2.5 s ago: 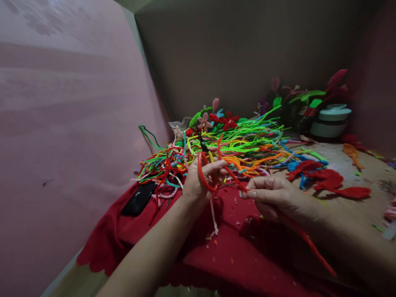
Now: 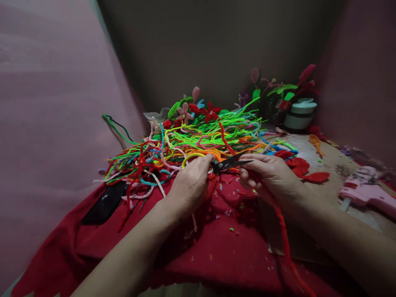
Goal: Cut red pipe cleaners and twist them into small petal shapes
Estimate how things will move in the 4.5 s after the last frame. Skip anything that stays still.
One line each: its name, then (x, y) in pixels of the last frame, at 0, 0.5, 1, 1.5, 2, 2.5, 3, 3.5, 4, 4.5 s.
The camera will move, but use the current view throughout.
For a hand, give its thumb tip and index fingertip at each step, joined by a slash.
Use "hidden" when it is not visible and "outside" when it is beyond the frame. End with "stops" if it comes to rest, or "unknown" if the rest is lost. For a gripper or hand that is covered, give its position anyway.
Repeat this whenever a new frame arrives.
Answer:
scissors with red and yellow handles: (215, 167) (214, 166) (215, 169) (209, 164) (215, 170) (216, 170) (217, 171) (214, 170) (192, 150) (195, 157)
long red pipe cleaner: (272, 200) (272, 203) (269, 204) (269, 205) (268, 204) (268, 205) (269, 206) (270, 206) (267, 215) (264, 218)
left hand: (205, 174)/(214, 159) (203, 172)/(209, 156) (202, 175)/(207, 164) (198, 175)/(202, 171) (202, 177)/(206, 161) (202, 176)/(205, 160) (200, 178)/(205, 163) (198, 180)/(203, 175) (218, 165)/(210, 153) (218, 165)/(214, 166)
right hand: (239, 163)/(237, 163) (238, 164)/(239, 170) (237, 166)/(240, 173) (237, 165)/(235, 162) (238, 163)/(239, 162) (238, 164)/(238, 166) (238, 163)/(239, 162) (239, 164)/(237, 161) (226, 189)/(224, 186) (223, 188)/(231, 195)

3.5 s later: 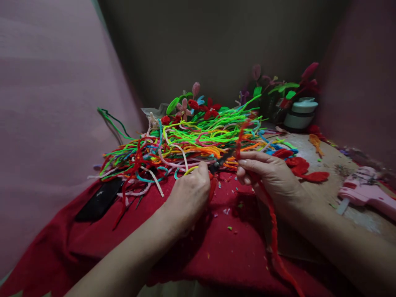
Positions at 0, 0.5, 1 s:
scissors with red and yellow handles: (213, 167) (191, 147) (194, 153)
long red pipe cleaner: (270, 205) (267, 214) (265, 217)
left hand: (196, 177)/(202, 172) (218, 162)/(210, 150) (217, 162)/(213, 163)
right hand: (239, 162)/(237, 159) (225, 186)/(223, 184) (222, 186)/(230, 193)

